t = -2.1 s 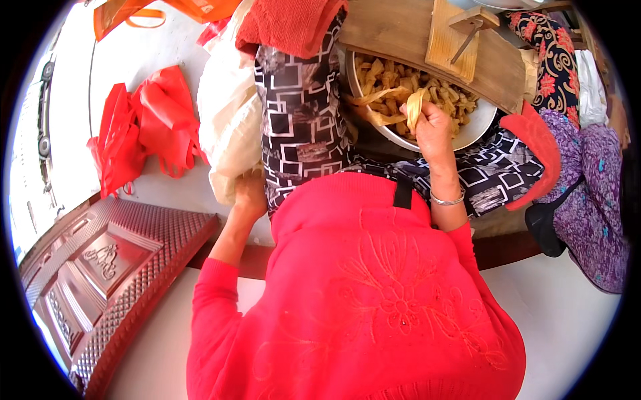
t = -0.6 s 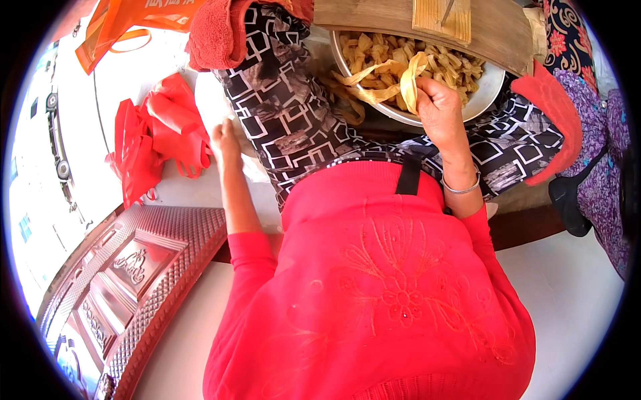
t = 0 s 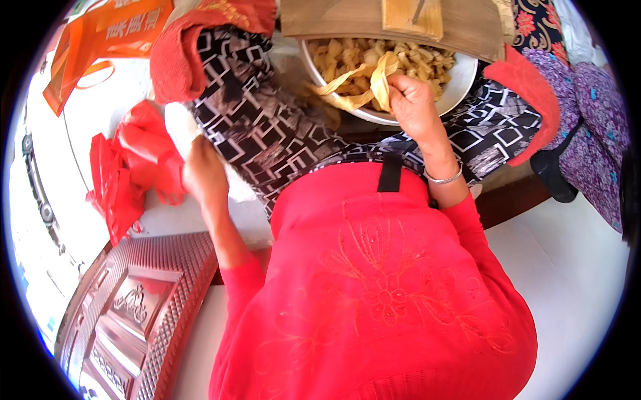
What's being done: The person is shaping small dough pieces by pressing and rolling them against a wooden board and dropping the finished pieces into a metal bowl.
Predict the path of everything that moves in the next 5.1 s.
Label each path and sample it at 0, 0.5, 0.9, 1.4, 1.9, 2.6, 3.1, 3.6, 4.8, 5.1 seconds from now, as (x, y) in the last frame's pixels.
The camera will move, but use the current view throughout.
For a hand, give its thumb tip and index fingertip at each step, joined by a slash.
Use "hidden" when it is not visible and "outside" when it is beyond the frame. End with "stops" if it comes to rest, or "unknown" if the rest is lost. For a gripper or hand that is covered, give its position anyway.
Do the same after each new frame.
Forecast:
long yellow dough strip: (382, 78) (469, 109) (482, 80) (447, 59) (428, 75) (420, 59) (428, 52) (412, 26) (489, 172) (445, 51)
left hand: (215, 144)/(212, 138) (470, 101)/(453, 100) (465, 48)/(465, 73) (439, 77)/(436, 80) (418, 77)/(435, 57) (393, 65)/(391, 61) (398, 45)/(396, 45) (389, 19)/(389, 28) (495, 74)/(476, 96) (442, 75)/(444, 71)
right hand: (382, 87)/(380, 93) (481, 85)/(480, 90) (472, 71)/(456, 50) (449, 58)/(450, 49) (425, 69)/(411, 70) (451, 62)/(448, 52) (442, 64)/(446, 82) (441, 29)/(432, 29) (497, 194)/(455, 180) (451, 42)/(445, 31)

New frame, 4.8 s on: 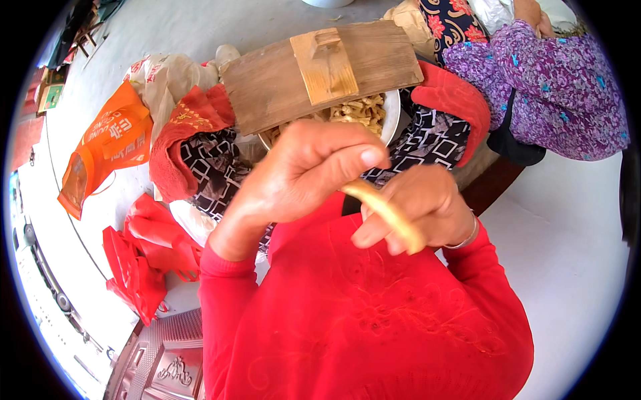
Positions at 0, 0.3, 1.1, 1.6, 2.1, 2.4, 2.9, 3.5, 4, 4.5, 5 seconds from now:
long yellow dough strip: (381, 207) (362, 108) (358, 120) (322, 132) (336, 92) (324, 87) (343, 133) (397, 118) (378, 119) (360, 145) (367, 147)
left hand: (367, 144)/(369, 155) (365, 128)/(368, 122) (350, 121)/(346, 119) (315, 134)/(313, 129) (313, 94)/(315, 94) (306, 81)/(303, 80) (330, 133)/(329, 142) (397, 149)/(401, 128) (361, 150)/(364, 143) (336, 158)/(333, 155) (351, 153)/(345, 155)
right hand: (385, 220)/(359, 219) (361, 101)/(357, 91) (356, 126)/(354, 123) (370, 108)/(374, 86) (359, 84)/(353, 83) (343, 80)/(344, 77) (341, 111)/(353, 118) (390, 114)/(387, 96) (370, 139)/(368, 127) (394, 148)/(394, 144) (379, 135)/(382, 139)

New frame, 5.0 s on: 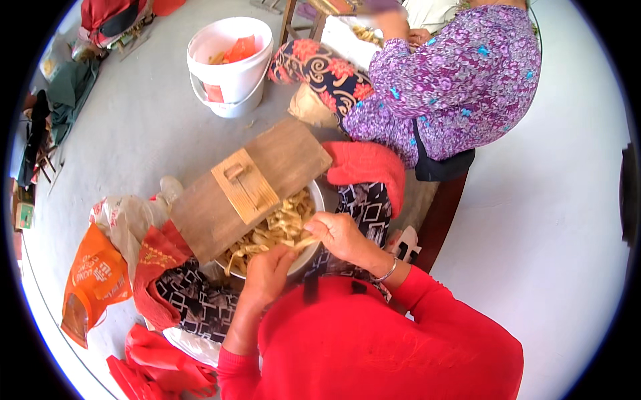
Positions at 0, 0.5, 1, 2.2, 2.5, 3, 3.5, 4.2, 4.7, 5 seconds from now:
long yellow dough strip: (303, 243) (285, 229) (293, 237) (283, 230) (275, 219) (276, 218) (258, 195) (293, 237) (298, 197) (290, 201)
left hand: (291, 253)/(289, 256) (289, 241)/(294, 230) (283, 245)/(283, 241) (278, 232)/(280, 225) (268, 237)/(269, 233) (259, 229)/(264, 233) (237, 201)/(238, 201) (276, 246)/(280, 245) (304, 213)/(305, 199) (292, 214)/(296, 213)
right hand: (309, 230)/(313, 231) (282, 230)/(273, 219) (287, 235)/(291, 244) (288, 231)/(289, 229) (288, 205)/(285, 199) (292, 212)/(302, 215) (281, 186)/(292, 190) (294, 215)/(308, 217) (294, 195)/(287, 188) (288, 202)/(287, 195)

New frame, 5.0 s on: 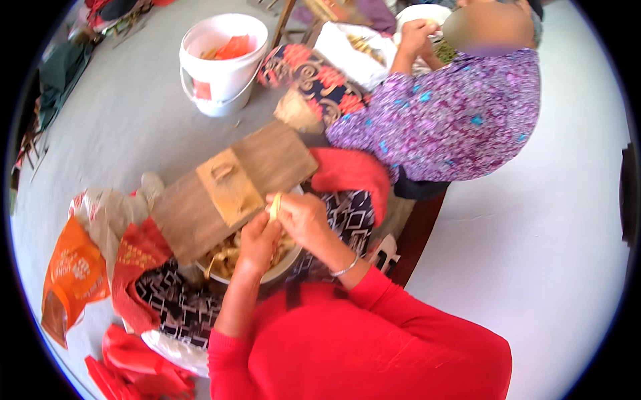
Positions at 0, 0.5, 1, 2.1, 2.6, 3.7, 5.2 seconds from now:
long yellow dough strip: (274, 207) (285, 222) (295, 155) (258, 220) (269, 232) (239, 218) (281, 227)
left hand: (276, 220)/(279, 219) (282, 230)/(279, 211) (277, 157)/(283, 163) (247, 230)/(252, 239) (258, 237)/(262, 247) (240, 225)/(246, 224) (289, 247)/(291, 237)
right hand: (273, 208)/(273, 201) (280, 221)/(272, 218) (299, 148)/(298, 144) (293, 200)/(299, 197) (279, 219)/(277, 222) (271, 235)/(262, 230) (278, 228)/(272, 218)

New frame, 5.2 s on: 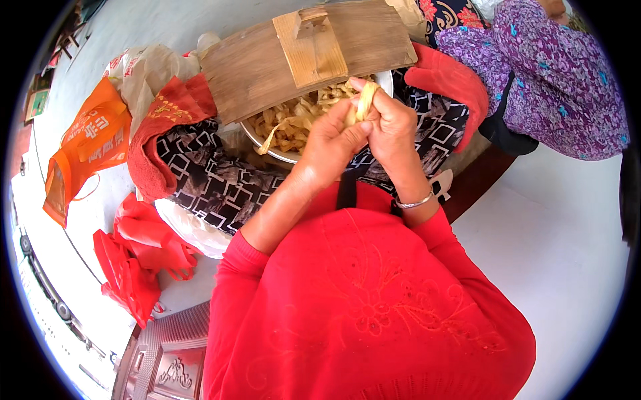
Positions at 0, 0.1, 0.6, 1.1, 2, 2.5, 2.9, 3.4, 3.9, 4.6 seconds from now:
long yellow dough strip: (365, 101) (360, 109) (346, 126) (349, 112) (332, 95) (305, 63) (332, 107) (367, 126) (348, 142) (363, 151)
left hand: (367, 128)/(372, 117) (357, 131)/(361, 127) (349, 141)/(348, 114) (335, 123)/(336, 131) (313, 99)/(316, 105) (294, 62)/(291, 64) (336, 107)/(337, 107) (359, 144)/(364, 136) (340, 166)/(345, 168) (353, 159)/(352, 157)
right hand: (361, 102)/(357, 88) (356, 107)/(355, 102) (344, 130)/(339, 133) (355, 115)/(354, 108) (349, 91)/(345, 91) (339, 64)/(335, 60) (333, 86)/(340, 91) (359, 125)/(351, 112) (354, 157)/(358, 130) (376, 150)/(375, 142)

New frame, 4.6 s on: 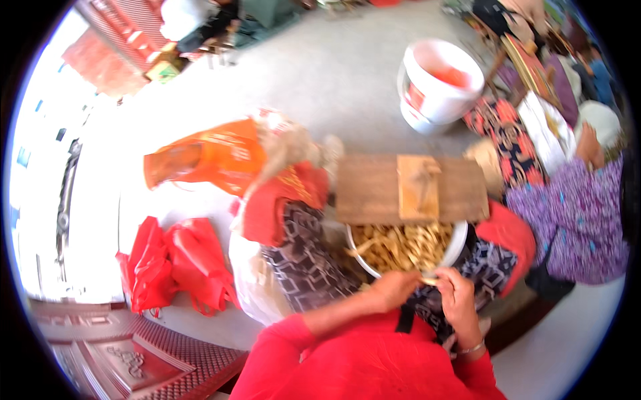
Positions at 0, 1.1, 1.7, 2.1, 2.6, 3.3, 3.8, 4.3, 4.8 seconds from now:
long yellow dough strip: (429, 279) (423, 260) (419, 263) (421, 257) (416, 258) (414, 258) (399, 258) (399, 273) (409, 281)
left hand: (419, 284)/(418, 283) (413, 264)/(414, 262) (406, 263)/(415, 256) (416, 265)/(424, 246) (405, 267)/(406, 272) (399, 258)/(398, 269) (404, 246)/(409, 247) (400, 254)/(408, 256) (406, 278)/(408, 273)
right hand: (439, 279)/(440, 274) (424, 259)/(424, 262) (416, 263)/(417, 269) (423, 260)/(423, 261) (432, 246)/(433, 245) (436, 252)/(435, 243) (401, 288)/(401, 278) (409, 293)/(410, 279) (416, 274)/(418, 270)

